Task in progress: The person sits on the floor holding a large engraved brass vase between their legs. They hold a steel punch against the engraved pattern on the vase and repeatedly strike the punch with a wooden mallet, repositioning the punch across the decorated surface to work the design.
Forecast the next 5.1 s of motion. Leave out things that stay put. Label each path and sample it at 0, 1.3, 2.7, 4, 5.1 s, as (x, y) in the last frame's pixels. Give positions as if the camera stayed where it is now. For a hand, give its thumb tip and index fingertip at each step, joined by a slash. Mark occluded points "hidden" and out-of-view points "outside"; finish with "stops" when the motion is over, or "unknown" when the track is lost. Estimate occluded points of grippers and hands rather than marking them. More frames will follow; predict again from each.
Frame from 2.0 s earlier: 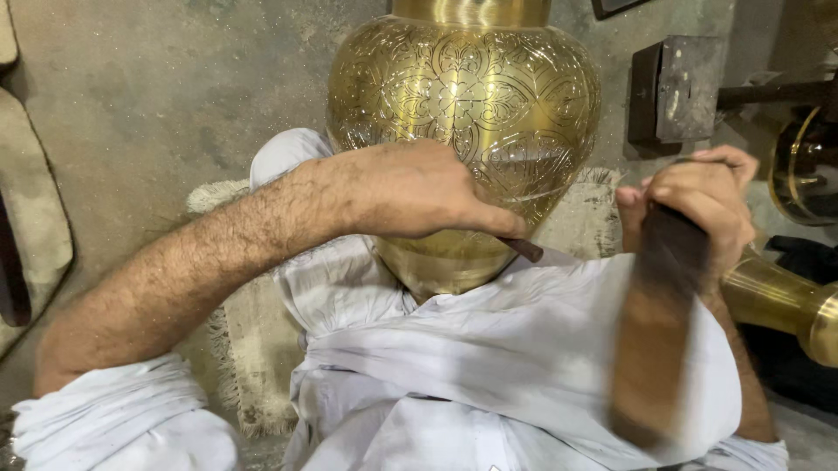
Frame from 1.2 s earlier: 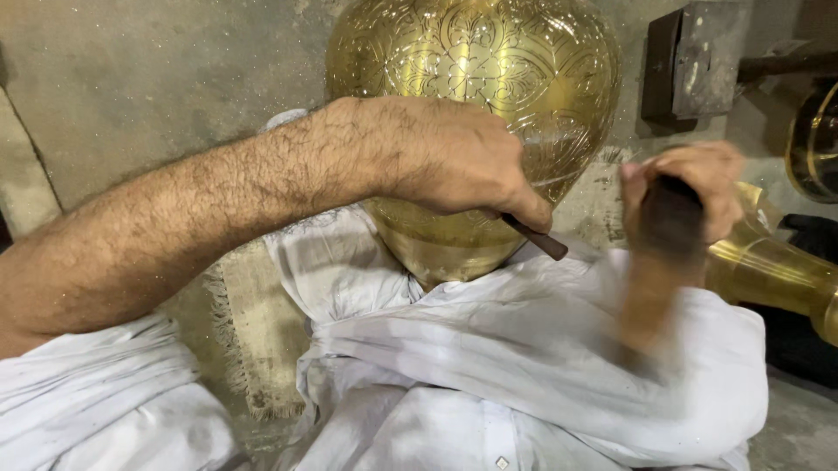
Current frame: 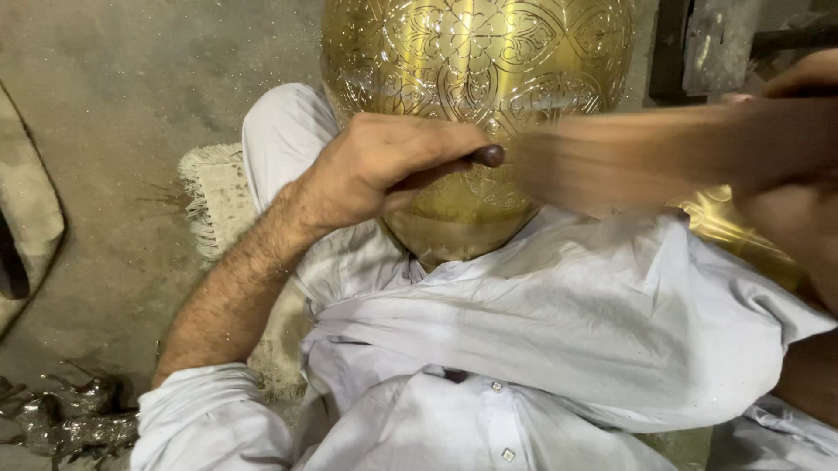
wooden mallet: (681, 154) (769, 133) (449, 150) (744, 31) (636, 110)
steel punch: (482, 156) (527, 166) hidden (249, 111) (504, 89)
left hand: (456, 178)/(483, 143) (455, 180)/(533, 150) (439, 192)/(423, 162) (272, 122)/(252, 95) (489, 130)/(518, 64)
right hand: (734, 135)/(765, 114) (677, 143)/(725, 121) (601, 111)/(570, 65) (687, 115)/(747, 88) (642, 141)/(673, 95)

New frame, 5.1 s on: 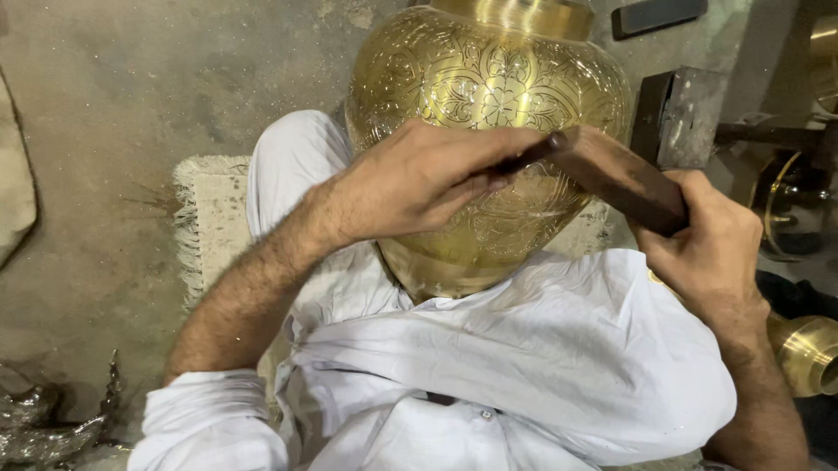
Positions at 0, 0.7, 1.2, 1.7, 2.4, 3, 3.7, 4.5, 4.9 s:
wooden mallet: (628, 183) (706, 183) (768, 142) (746, 190) (781, 98) (587, 141) (481, 161) (566, 116) (475, 116)
steel punch: (526, 156) (546, 182) (538, 175) (544, 186) (476, 160) hidden hidden (449, 155) (450, 170)
left hand: (508, 188)/(543, 137) (471, 192)/(553, 172) (510, 192)/(559, 155) (498, 192)/(558, 170) (474, 193)/(478, 145) (466, 196)/(469, 177) (452, 209)/(458, 168) (462, 180)/(463, 145) (458, 189)/(452, 168)
right hand: (632, 210)/(661, 175) (696, 203)/(730, 177) (672, 198)/(726, 159) (650, 200)/(699, 164) (649, 156)/(691, 109) (652, 181)/(640, 103) (584, 152)/(593, 109) (619, 160)/(643, 110) (594, 116)/(591, 64)

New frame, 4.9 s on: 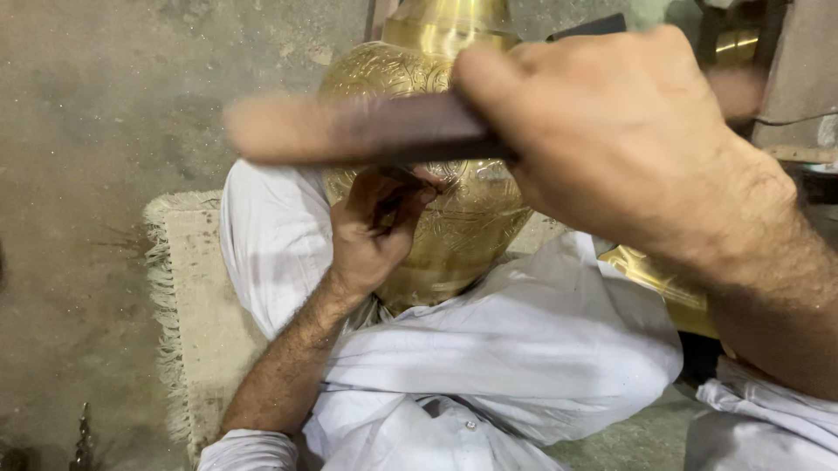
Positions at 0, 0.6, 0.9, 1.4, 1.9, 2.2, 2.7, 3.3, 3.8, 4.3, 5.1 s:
wooden mallet: (426, 127) (510, 114) (576, 133) (514, 160) (585, 152) (574, 170) (545, 185) (548, 161) (706, 119) (583, 210) (631, 163)
steel punch: (412, 179) (446, 167) (468, 177) (473, 181) (477, 185) (476, 189) (460, 171) (442, 150) (457, 162) (474, 198) (473, 176)
left hand: (421, 196)/(413, 177) (439, 192)/(442, 153) (453, 199)/(474, 163) (442, 201)/(464, 176) (455, 205)/(482, 174) (451, 209)/(479, 180) (447, 217)/(464, 195) (432, 182)/(446, 131) (442, 189)/(464, 150) (456, 204)/(510, 191) (446, 190)/(493, 160)
right hand: (525, 119)/(514, 76) (541, 151)/(553, 102) (569, 165)/(608, 113) (591, 172)/(596, 142) (571, 176)/(594, 142) (570, 183)/(588, 161) (600, 185)/(608, 154) (558, 199)/(578, 168) (592, 184)/(613, 162) (590, 184)/(620, 156) (613, 183)/(637, 155)

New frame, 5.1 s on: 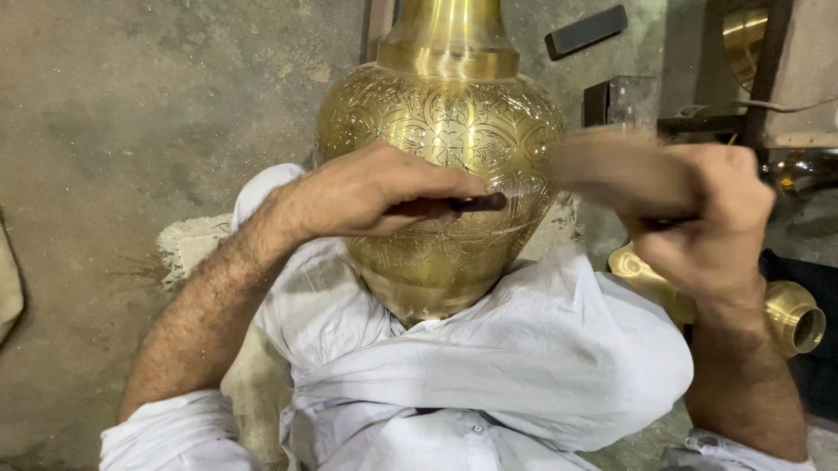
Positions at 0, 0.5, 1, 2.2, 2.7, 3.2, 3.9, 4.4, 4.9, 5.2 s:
wooden mallet: (635, 179) (622, 172) (666, 183) (444, 181) (432, 189) (536, 105) (499, 157) (437, 190) (502, 156) (685, 158)
steel punch: (474, 204) (484, 211) (453, 156) hidden hidden (437, 190) hidden hidden (308, 225) (272, 203)
left hand: (448, 218)/(494, 188) (446, 220)/(500, 193) (447, 187)/(466, 145) (425, 237)/(394, 218) (421, 235)/(406, 221) (431, 216)/(442, 180) (425, 233)/(440, 198) (418, 238)/(404, 216) (338, 219)/(311, 208) (300, 210)/(269, 192)
right hand: (618, 199)/(641, 172) (594, 201)/(619, 177) (610, 193)/(648, 163) (510, 146)/(524, 121) (443, 182)/(445, 141) (600, 133)/(598, 78) (596, 151)/(579, 107) (500, 157)/(516, 144) (578, 168)/(567, 122) (613, 187)/(653, 163)

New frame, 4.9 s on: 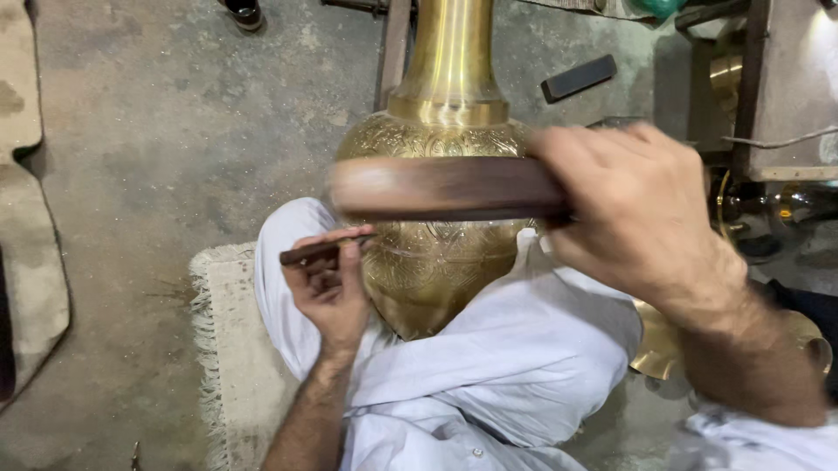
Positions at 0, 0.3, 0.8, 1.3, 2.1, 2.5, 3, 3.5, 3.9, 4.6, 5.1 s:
wooden mallet: (484, 188) (650, 190) (622, 191) (560, 164) (572, 163) (597, 82) (582, 48) (598, 31) (580, 94) (580, 91) (618, 97)
steel punch: (325, 247) (295, 228) (358, 204) (441, 180) (515, 129) (514, 126) (514, 126) (518, 129) (521, 133) (527, 137) (533, 144)
left hand: (351, 243)/(328, 233) (319, 235)/(294, 220) (375, 221)/(361, 195) (455, 195)/(443, 168) (516, 157)/(512, 121) (516, 153)/(512, 120) (515, 156)/(509, 122) (519, 157)/(513, 121) (519, 162)/(514, 131) (524, 171)/(524, 143) (529, 176)/(533, 136)
right hand: (548, 198)/(535, 162) (590, 215)/(624, 194) (571, 236)/(593, 220) (590, 188)/(601, 165) (594, 192)/(601, 167) (598, 130)/(607, 110) (597, 102)/(609, 64) (600, 93)/(621, 62) (599, 112)/(610, 79) (596, 126)/(605, 94) (607, 137)/(615, 101)

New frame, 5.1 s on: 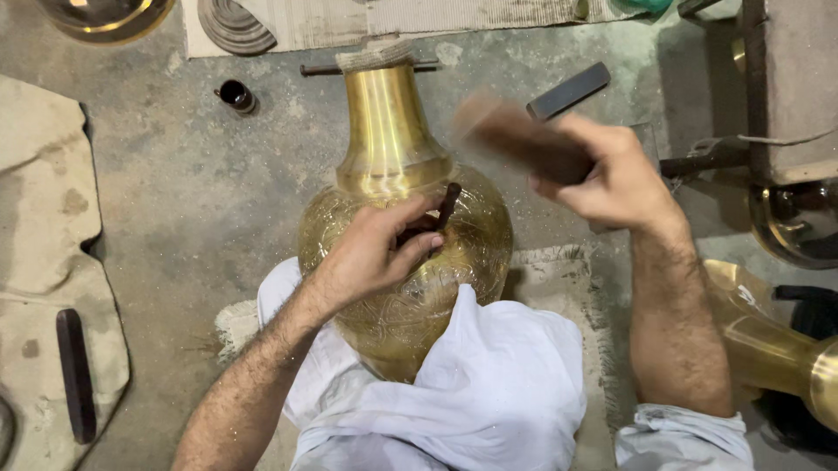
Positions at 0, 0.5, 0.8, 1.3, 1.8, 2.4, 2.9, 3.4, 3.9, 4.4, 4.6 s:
wooden mallet: (537, 147) (561, 167) (645, 141) (615, 217) (549, 256) (566, 148) (514, 178) (484, 180) (412, 248) (389, 239) (365, 286)
steel punch: (445, 211) (455, 219) (465, 221) (481, 237) (492, 261) (456, 221) (437, 220) (390, 258) (386, 314) (378, 308) hidden
left hand: (443, 243)/(446, 202) (447, 249)/(457, 214) (452, 250)/(466, 214) (460, 263)/(485, 231) (463, 277)/(490, 260) (442, 247)/(459, 208) (432, 247)/(435, 228) (403, 262)/(397, 242) (410, 297)/(387, 273) (399, 285)/(381, 271) (396, 298)/(386, 275)
right hand: (534, 188)/(535, 152) (546, 204)/(554, 175) (566, 195)/(579, 180) (548, 248)/(557, 236) (532, 275)/(551, 261) (532, 215)/(548, 198) (540, 191)/(539, 176) (542, 190)/(519, 153) (451, 215)/(441, 195) (453, 214)/(441, 194) (400, 245)/(392, 218)

